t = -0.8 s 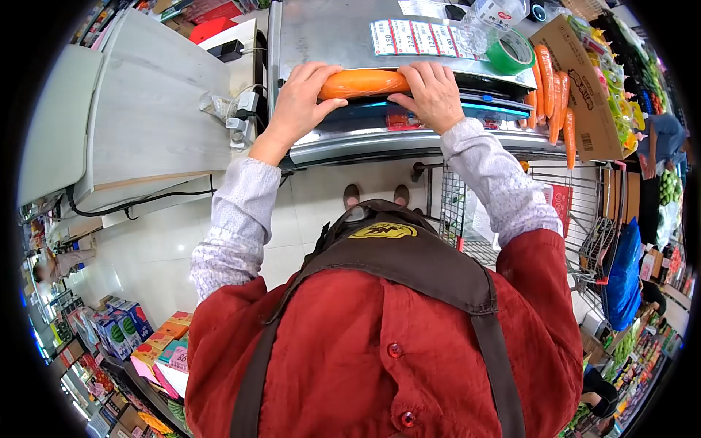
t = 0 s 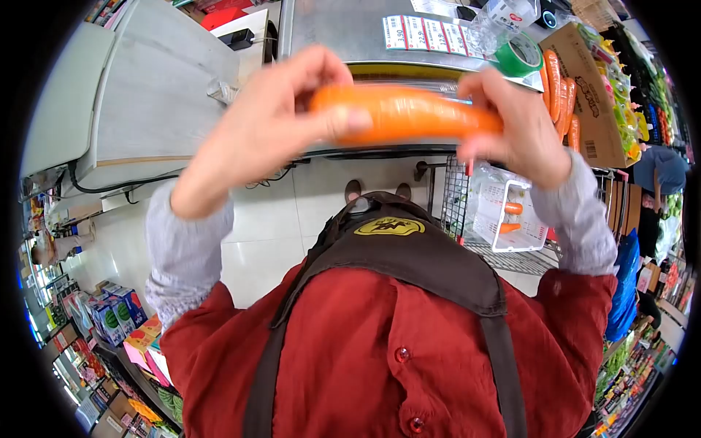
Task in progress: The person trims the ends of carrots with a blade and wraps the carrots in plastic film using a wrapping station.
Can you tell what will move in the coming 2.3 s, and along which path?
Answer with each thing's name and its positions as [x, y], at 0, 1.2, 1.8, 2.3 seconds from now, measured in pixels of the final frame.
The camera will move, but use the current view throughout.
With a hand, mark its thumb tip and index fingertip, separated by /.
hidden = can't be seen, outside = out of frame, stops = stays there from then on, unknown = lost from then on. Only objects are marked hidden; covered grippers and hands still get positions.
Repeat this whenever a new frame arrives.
large orange carrot: [403, 114] [386, 155] [392, 137] [377, 131]
clear plastic film: [422, 93] [368, 123] [363, 109] [326, 117]
left hand: [360, 121]/[346, 92] [373, 151]/[371, 142] [375, 133]/[372, 118] [372, 129]/[365, 117]
right hand: [456, 156]/[470, 100] [408, 164]/[410, 137] [400, 145]/[404, 139] [399, 148]/[385, 117]

